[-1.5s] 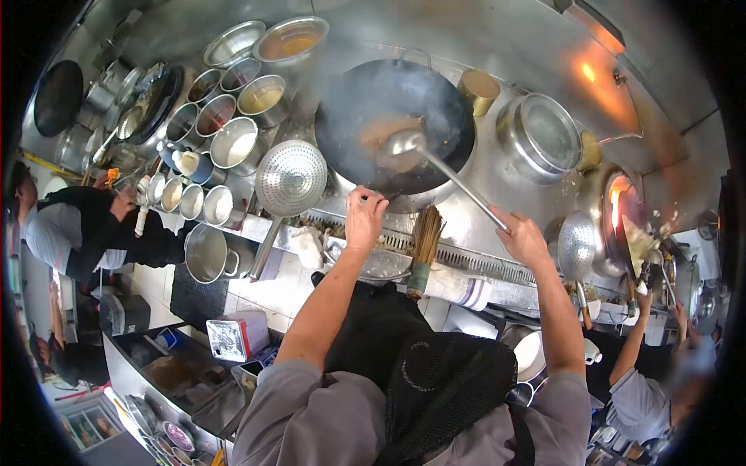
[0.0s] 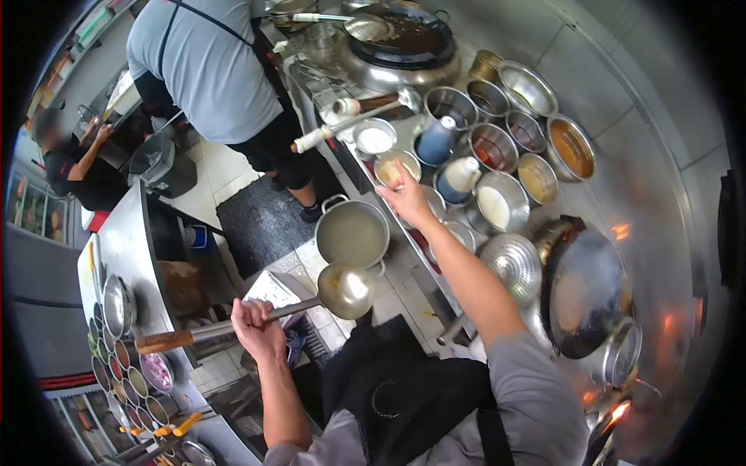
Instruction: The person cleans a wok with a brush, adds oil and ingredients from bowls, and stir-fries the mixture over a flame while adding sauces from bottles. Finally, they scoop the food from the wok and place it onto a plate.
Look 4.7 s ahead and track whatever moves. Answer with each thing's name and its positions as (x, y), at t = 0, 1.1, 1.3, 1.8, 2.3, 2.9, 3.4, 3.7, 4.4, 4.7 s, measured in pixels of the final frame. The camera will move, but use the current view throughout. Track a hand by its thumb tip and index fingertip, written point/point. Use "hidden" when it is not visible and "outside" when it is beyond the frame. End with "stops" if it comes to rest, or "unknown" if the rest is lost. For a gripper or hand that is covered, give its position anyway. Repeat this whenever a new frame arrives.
long steel ladle with wooden handle: (286, 311) (281, 232) (283, 224) (296, 193) (305, 212) (329, 218) (337, 229) (347, 229) (363, 239) (366, 233)
small metal seasoning spoon: hidden (403, 181) (406, 181) (450, 188) (432, 218) (473, 225) (464, 254) (488, 267) (469, 250) (466, 250)
left hand: (234, 299)/(248, 318) (235, 216)/(244, 239) (240, 206)/(249, 232) (253, 174)/(264, 198) (252, 189)/(263, 217) (277, 192)/(288, 222) (278, 200)/(288, 232) (288, 200)/(297, 233) (309, 205)/(317, 238) (315, 202)/(320, 233)
right hand: (381, 187)/(397, 160) (413, 179)/(410, 179) (421, 179)/(416, 180) (459, 182)/(449, 180) (445, 214)/(439, 217) (498, 229)/(488, 227) (481, 255)/(473, 255) (507, 271)/(499, 267) (489, 252)/(482, 252) (487, 257)/(484, 257)

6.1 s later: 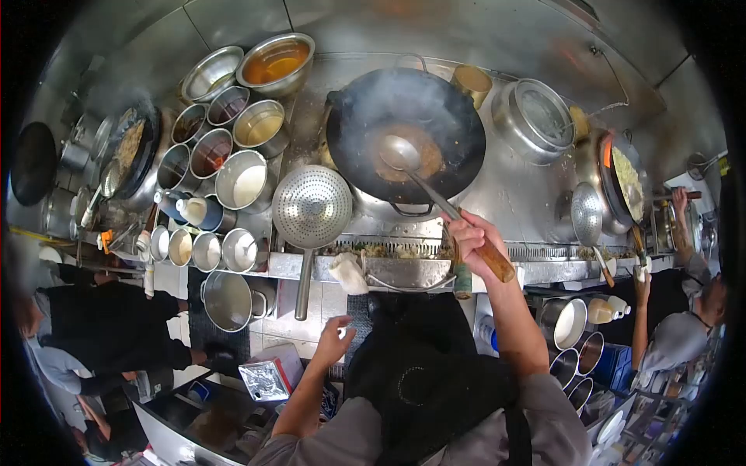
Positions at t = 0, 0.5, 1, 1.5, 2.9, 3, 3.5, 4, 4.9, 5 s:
long steel ladle with wooden handle: (435, 196) (431, 179) (428, 179) (442, 167) (462, 159) (426, 151) (321, 164) (320, 172) (316, 158) (335, 164)
left hand: (355, 328)/(348, 315) (339, 335)/(334, 331) (357, 319)/(351, 308) (385, 302)/(378, 289) (236, 223)/(230, 213) (238, 195)/(235, 186) (263, 194)/(254, 180) (259, 186)/(255, 181) (255, 138)/(248, 140) (244, 162)/(239, 164)
right hand: (464, 211)/(450, 211) (451, 217)/(450, 201) (441, 204)/(438, 196) (467, 195)/(461, 173) (491, 214)/(490, 191) (457, 210)/(457, 188) (355, 216)/(357, 194) (349, 218)/(350, 197) (366, 198)/(354, 183) (381, 197)/(366, 184)

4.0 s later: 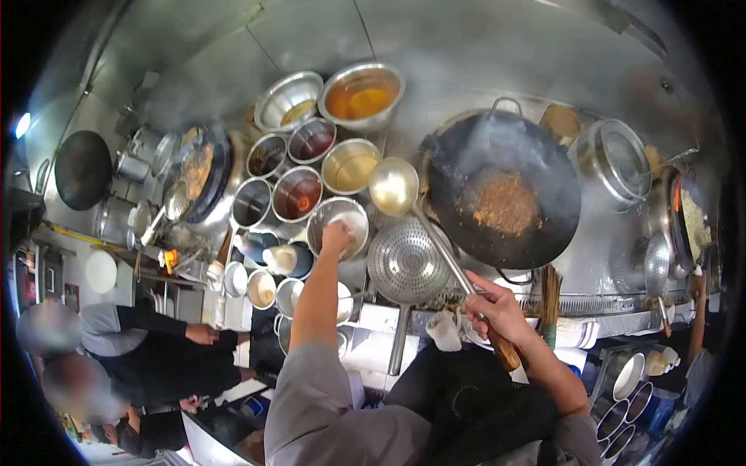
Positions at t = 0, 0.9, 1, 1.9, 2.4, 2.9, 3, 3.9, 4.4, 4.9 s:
long steel ladle with wooden handle: (438, 245) (446, 242) (464, 248) (544, 232) (543, 241) (539, 236) (556, 239) (557, 231) (582, 243) (587, 240)
steel ingredient bowl: hidden hidden hidden outside outside outside outside (429, 396) (496, 184) (526, 170)
left hand: (350, 231)/(345, 224) (357, 192)/(348, 193) (341, 212)/(334, 213) (375, 465)/outside outside outside outside (435, 418)/(422, 412) (473, 203)/(472, 194) (489, 176)/(492, 168)
right hand: (469, 298)/(466, 271) (497, 291)/(479, 266) (510, 289)/(490, 266) (562, 262)/(559, 240) (556, 251)/(547, 249) (559, 259)/(551, 248) (560, 265)/(559, 249) (563, 268)/(562, 245) (606, 296)/(606, 271) (621, 307)/(614, 282)

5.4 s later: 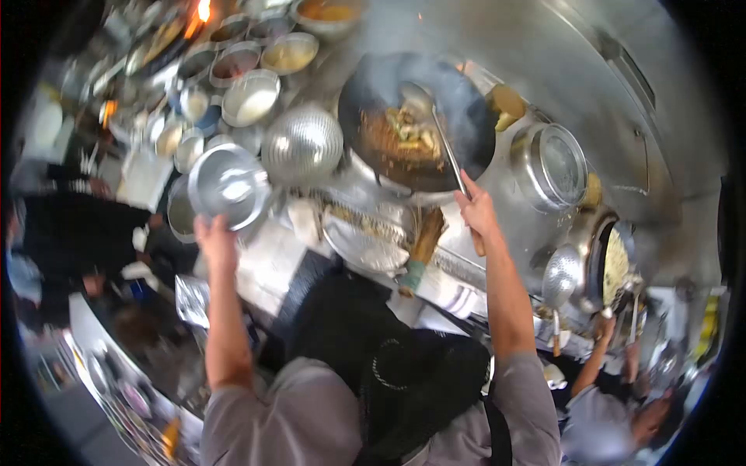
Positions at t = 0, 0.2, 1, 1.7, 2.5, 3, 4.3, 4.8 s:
long steel ladle with wooden handle: (446, 148) (454, 177) (448, 190) (481, 181) (451, 274) (457, 241) (347, 18) (436, 159)
large black wok: (416, 122) (416, 122) (416, 122) (417, 123) (402, 183) (408, 172) (422, 117) (418, 128)
steel ingredient bowl: (227, 186) (206, 372) hidden hidden hidden hidden hidden hidden
folded white cloth: (305, 220) (305, 220) (305, 220) (392, 188) (366, 276) (381, 243) (398, 195) (379, 202)
left hand: (221, 215)/(209, 209) (219, 386)/(218, 383) (303, 226)/(284, 220) (389, 168)/(397, 177) (376, 260)/(380, 256) (386, 231)/(390, 233) (398, 180)/(383, 178) (387, 191)/(389, 188)
right hand: (463, 200)/(465, 175) (498, 226)/(488, 201) (482, 237)/(479, 210) (491, 246)/(499, 221) (504, 322)/(498, 291) (507, 296)/(499, 270) (369, 56)/(368, 42) (451, 239)/(460, 214)

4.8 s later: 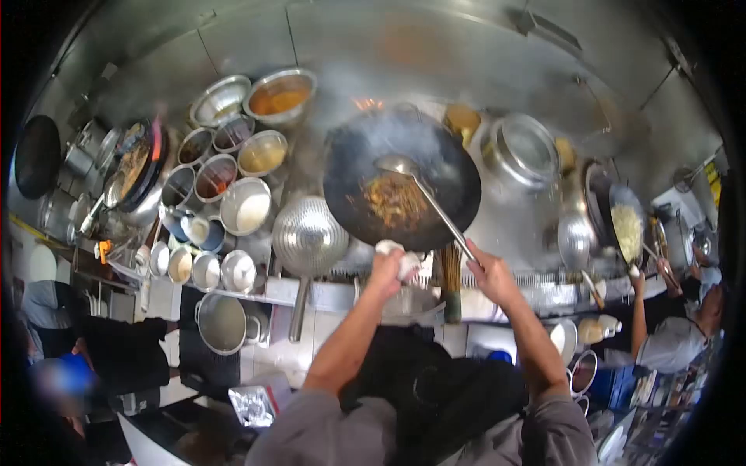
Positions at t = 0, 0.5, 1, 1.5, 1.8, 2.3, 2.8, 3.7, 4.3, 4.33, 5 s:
long steel ladle with wooden handle: (434, 204) (445, 252) (451, 252) (442, 273) (442, 241) (470, 220) (465, 213) (477, 252) (459, 201) (457, 201) (483, 212)
large black wok: (402, 181) (410, 223) (408, 219) (399, 225) (400, 225) (411, 217) (417, 188) (404, 205) (402, 188) (402, 189) (405, 183)
folded white cloth: (399, 259) (406, 304) (394, 314) (397, 310) (394, 314) (404, 308) (421, 295) (385, 270) (381, 274) (382, 273) (376, 280)
left hand: (402, 246)/(402, 243) (410, 287)/(406, 293) (399, 293)/(398, 286) (400, 287)/(400, 280) (400, 296)/(399, 290) (406, 293)/(406, 288) (420, 282)/(405, 271) (386, 259)/(388, 257) (383, 264)/(372, 253) (383, 261)/(374, 253) (378, 271)/(364, 256)
right hand: (473, 262)/(471, 239) (489, 301)/(485, 281) (494, 292)/(484, 270) (502, 303)/(491, 283) (486, 291)/(480, 269) (496, 283)/(498, 258) (472, 263)/(474, 239) (501, 276)/(492, 264) (496, 246)/(480, 227) (495, 249)/(480, 226) (523, 255)/(504, 231)

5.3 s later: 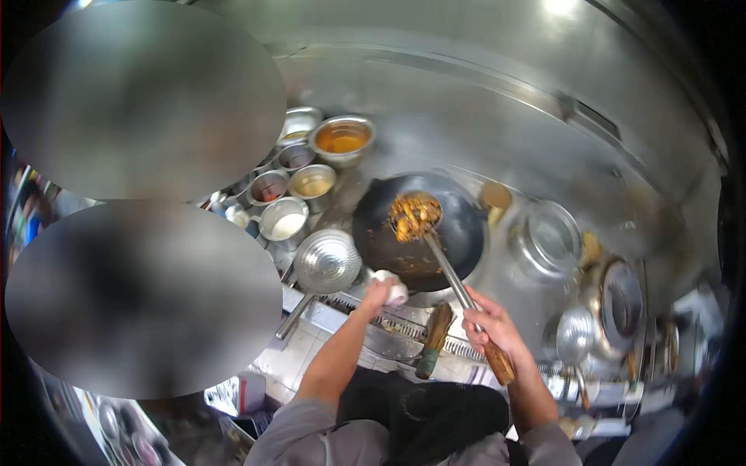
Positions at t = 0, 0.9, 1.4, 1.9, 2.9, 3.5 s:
long steel ladle with wooden handle: (446, 267) outside outside outside outside outside
folded white cloth: (390, 287) outside outside outside outside outside
left hand: (393, 277)/(394, 279) outside outside outside outside outside
right hand: (468, 313)/(465, 285) outside outside outside outside outside

